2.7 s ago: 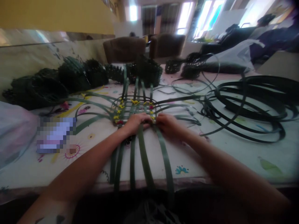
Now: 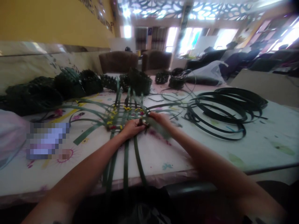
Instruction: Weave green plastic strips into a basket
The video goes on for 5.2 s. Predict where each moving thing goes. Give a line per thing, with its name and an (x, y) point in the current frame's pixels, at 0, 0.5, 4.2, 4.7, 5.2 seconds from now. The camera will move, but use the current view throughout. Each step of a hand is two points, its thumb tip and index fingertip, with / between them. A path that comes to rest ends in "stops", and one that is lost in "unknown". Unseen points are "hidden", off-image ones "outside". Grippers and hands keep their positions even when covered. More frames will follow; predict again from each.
long thin green plastic strip: (149, 114) (154, 119) hidden hidden hidden
right hand: (149, 118)/(152, 121) (156, 123)/(159, 126) unknown

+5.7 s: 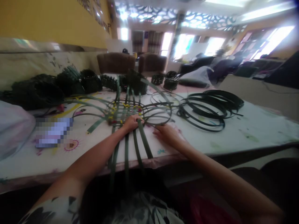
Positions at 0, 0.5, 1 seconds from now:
long thin green plastic strip: (156, 126) (151, 124) (161, 129)
right hand: (156, 132)/(156, 130) (152, 126)/(149, 126) (148, 122)/(147, 123)

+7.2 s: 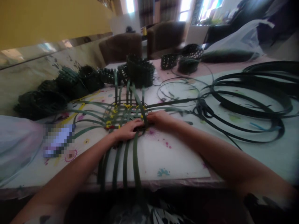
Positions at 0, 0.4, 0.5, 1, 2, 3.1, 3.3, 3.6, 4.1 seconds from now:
long thin green plastic strip: hidden hidden hidden (155, 113) (149, 116) (152, 118) (153, 121) stops
left hand: (141, 133)/(146, 127) (148, 126)/(148, 124) (148, 126)/(149, 125) (147, 126)/(150, 125) (148, 125)/(149, 122) (146, 125)/(150, 121) (147, 125)/(150, 121) (147, 126)/(150, 122) (147, 126)/(148, 123)
right hand: (151, 122)/(146, 124) (151, 122)/(149, 123) (151, 121)/(151, 123) (161, 117)/(164, 122) (150, 118)/(148, 119) (157, 121)/(153, 121) (158, 124)/(155, 123) (158, 123)/(156, 125) (154, 123)/(151, 123)

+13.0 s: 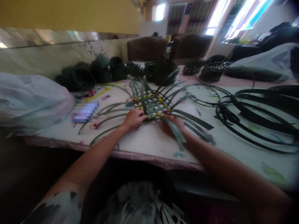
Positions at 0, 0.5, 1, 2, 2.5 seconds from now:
long thin green plastic strip: hidden hidden hidden (164, 114) (176, 120)
left hand: (146, 116)/(142, 121) (155, 119)/(155, 118) (155, 119)/(155, 117) (158, 115)/(155, 117) (156, 116)/(156, 117)

